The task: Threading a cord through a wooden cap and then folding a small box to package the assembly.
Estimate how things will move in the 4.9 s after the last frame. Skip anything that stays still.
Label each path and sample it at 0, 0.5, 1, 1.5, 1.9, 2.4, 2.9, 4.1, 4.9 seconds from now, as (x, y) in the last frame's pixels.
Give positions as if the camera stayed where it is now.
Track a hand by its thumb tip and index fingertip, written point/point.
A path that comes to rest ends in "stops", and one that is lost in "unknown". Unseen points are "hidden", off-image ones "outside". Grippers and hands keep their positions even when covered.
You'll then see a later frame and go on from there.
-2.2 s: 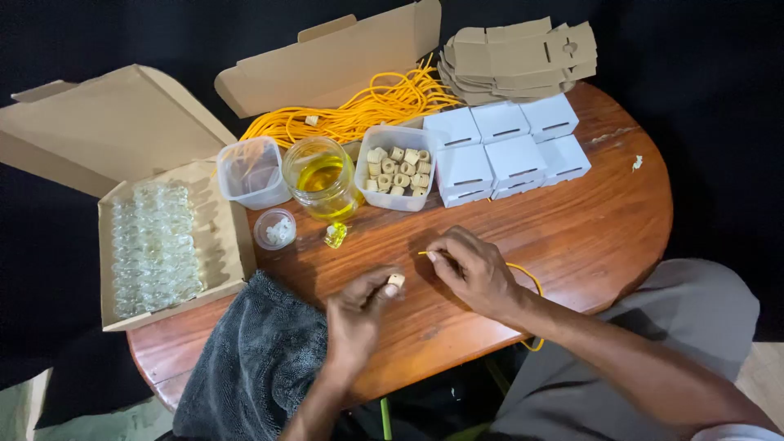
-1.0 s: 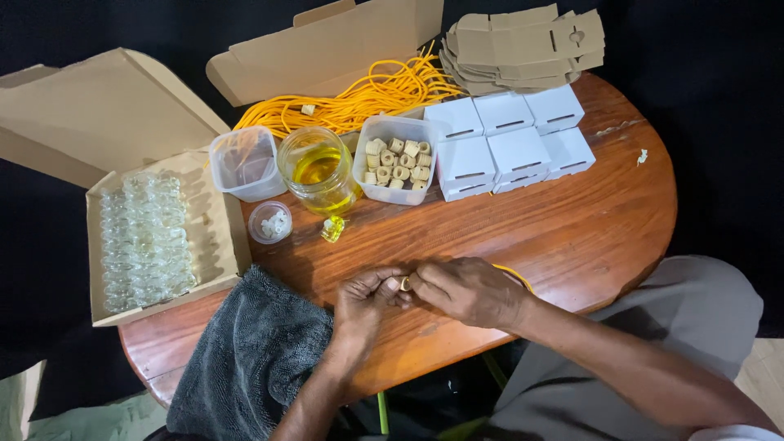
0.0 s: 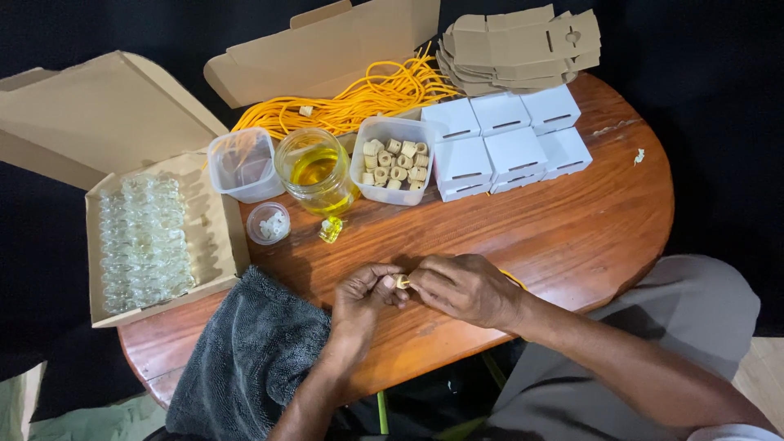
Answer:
single orange cord: (514, 279) (515, 284) (520, 285) (519, 286) (520, 292) (475, 285) (432, 278) (431, 285) (511, 346)
left hand: (394, 277)/(401, 272) (394, 279)/(401, 270) (394, 279)/(401, 271) (397, 281)/(403, 271) (398, 280)/(405, 270) (398, 282)/(403, 271) (395, 277)/(400, 264) (407, 284)/(407, 270) (406, 287)/(407, 275)

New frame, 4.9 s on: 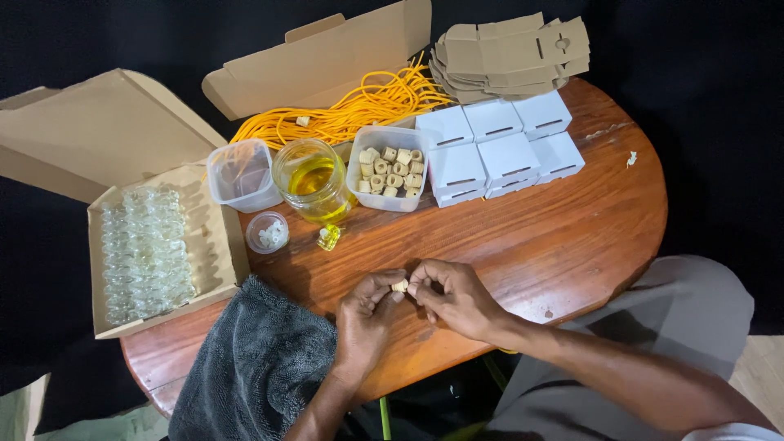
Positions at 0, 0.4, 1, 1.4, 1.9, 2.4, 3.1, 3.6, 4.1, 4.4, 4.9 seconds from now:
small wooden cap: (399, 285) (394, 282) (384, 271) (389, 274) (391, 278) (392, 280) (391, 283) (394, 289) (394, 294) (397, 296) (401, 295)
single orange cord: (507, 350) (500, 354) (487, 293) (472, 236) stops
left hand: (403, 293)/(403, 281) (401, 287)/(397, 274) (380, 277)/(384, 264) (386, 279)/(392, 263) (393, 287)/(395, 271) (399, 292)/(395, 269) (402, 296)/(391, 279) (406, 298)/(395, 282) (407, 301)/(391, 290) (411, 304)/(394, 291) (409, 306)/(404, 285)
right hand: (408, 288)/(413, 296) (408, 281)/(413, 289) (438, 169)/(421, 169) (412, 276)/(405, 276) (412, 280)/(407, 282) (406, 292)/(405, 289) (409, 290)/(409, 289) (408, 290)/(408, 291) (410, 292)/(401, 285) (412, 295)/(408, 289) (412, 289)/(412, 291)

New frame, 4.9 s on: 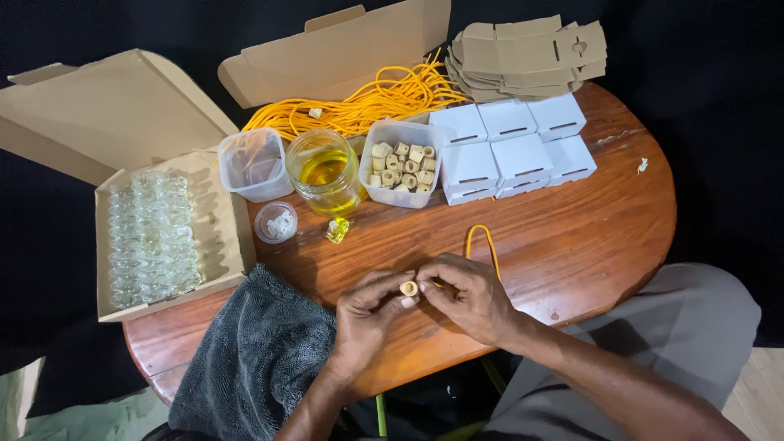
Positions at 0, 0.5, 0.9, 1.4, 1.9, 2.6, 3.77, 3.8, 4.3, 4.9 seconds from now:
left hand: (417, 299)/(413, 279) (410, 296)/(405, 278) (413, 299)/(407, 283) (416, 302)/(412, 290) (416, 302)/(414, 293) (426, 310)/(422, 291) (401, 286)/(400, 270) (401, 287)/(399, 270) (412, 299)/(405, 276) (405, 289)/(404, 273)
right hand: (422, 282)/(421, 284) (421, 289)/(417, 278) (421, 287)/(417, 287) (424, 294)/(422, 288) (425, 290)/(420, 291) (422, 292)/(422, 300) (428, 289)/(427, 294) (427, 289)/(427, 297) (424, 293)/(426, 294) (425, 290)/(428, 290)

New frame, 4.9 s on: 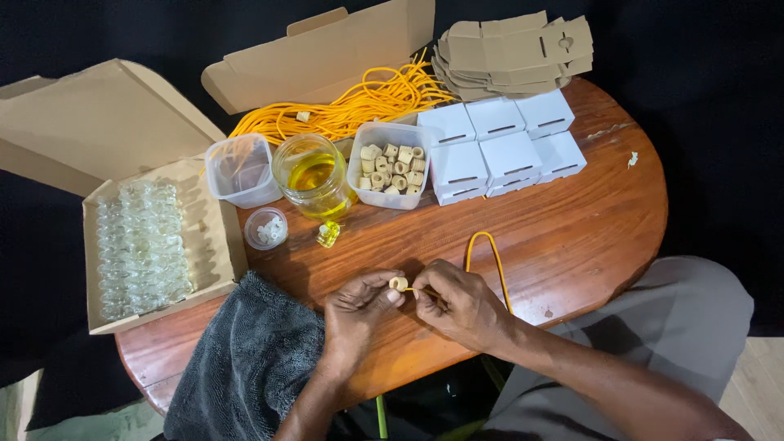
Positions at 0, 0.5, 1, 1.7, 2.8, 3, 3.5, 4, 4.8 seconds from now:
left hand: (399, 292)/(398, 277) (408, 303)/(402, 286) (405, 301)/(395, 285) (411, 305)/(400, 281) (410, 303)/(401, 289) (403, 299)/(400, 283) stops
right hand: (418, 294)/(422, 294) (416, 295)/(418, 294) (415, 294)/(409, 282) (418, 295)/(405, 288) (417, 298)/(409, 282) (415, 292)/(407, 283) (413, 288)/(413, 294) stops

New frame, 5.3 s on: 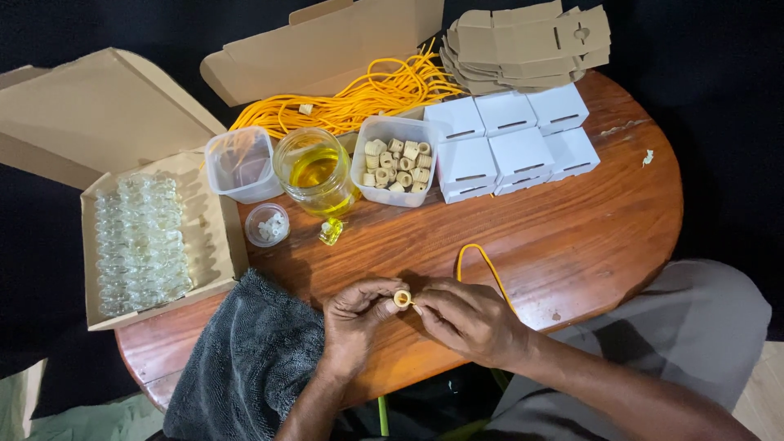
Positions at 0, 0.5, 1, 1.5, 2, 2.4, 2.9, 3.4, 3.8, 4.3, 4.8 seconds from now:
small wooden cap: (402, 299) (403, 301) (403, 300) (406, 303) (406, 304) (408, 302) (414, 301) (414, 296) (413, 299) (416, 288) (415, 292)
single orange cord: (479, 249) (474, 249) (475, 250) (474, 253) (473, 253) (474, 253) (475, 249) (473, 248) (474, 251) (480, 245) (388, 288)
left hand: (400, 303)/(397, 288) (407, 313)/(404, 292) (408, 309)/(407, 292) (409, 309)/(409, 294) (409, 309)/(408, 295) (410, 308)/(409, 295) (415, 307)/(404, 279) (408, 296)/(410, 288) (400, 297)/(402, 296) (390, 292)/(390, 278) (358, 280)/(365, 287)
right hand: (421, 309)/(415, 297) (422, 310)/(415, 297) (422, 308)/(415, 297) (424, 310)/(422, 302) (424, 311)/(423, 306) (422, 311)/(425, 311) (426, 309)/(407, 290) (420, 301)/(407, 286) (421, 305)/(409, 298) (426, 291)/(415, 278) (418, 302)/(414, 295)

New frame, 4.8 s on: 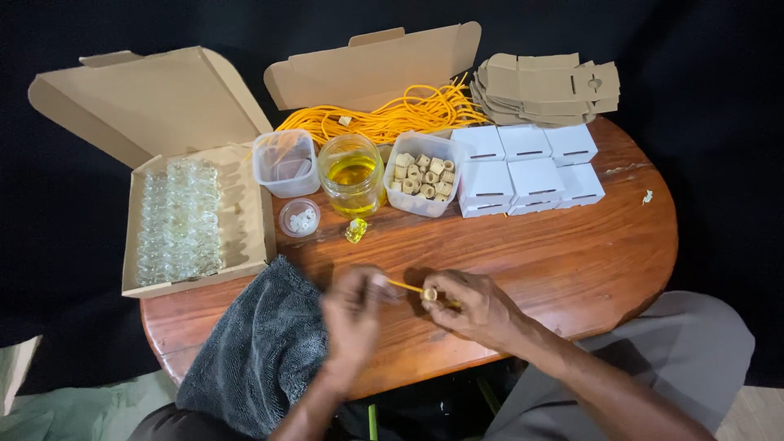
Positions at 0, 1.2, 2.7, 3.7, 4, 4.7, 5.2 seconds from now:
small wooden cap: (430, 294) hidden (362, 283) stops
single orange cord: (407, 287) (417, 293) (376, 269) (464, 261) (449, 267) (384, 262) (377, 269)
left hand: (380, 276)/(386, 283) (404, 297)/(416, 288) (419, 300)/(427, 294) (391, 297)/(392, 308) (368, 310)/(396, 292) (431, 320)/(437, 292) (411, 302)/(422, 294)
right hand: (433, 303)/(429, 296) (426, 306)/(425, 305) (437, 306)/(433, 302) (553, 221)/(539, 230) (537, 223)/(533, 239) (412, 315)/(439, 316) (414, 273)/(429, 286)

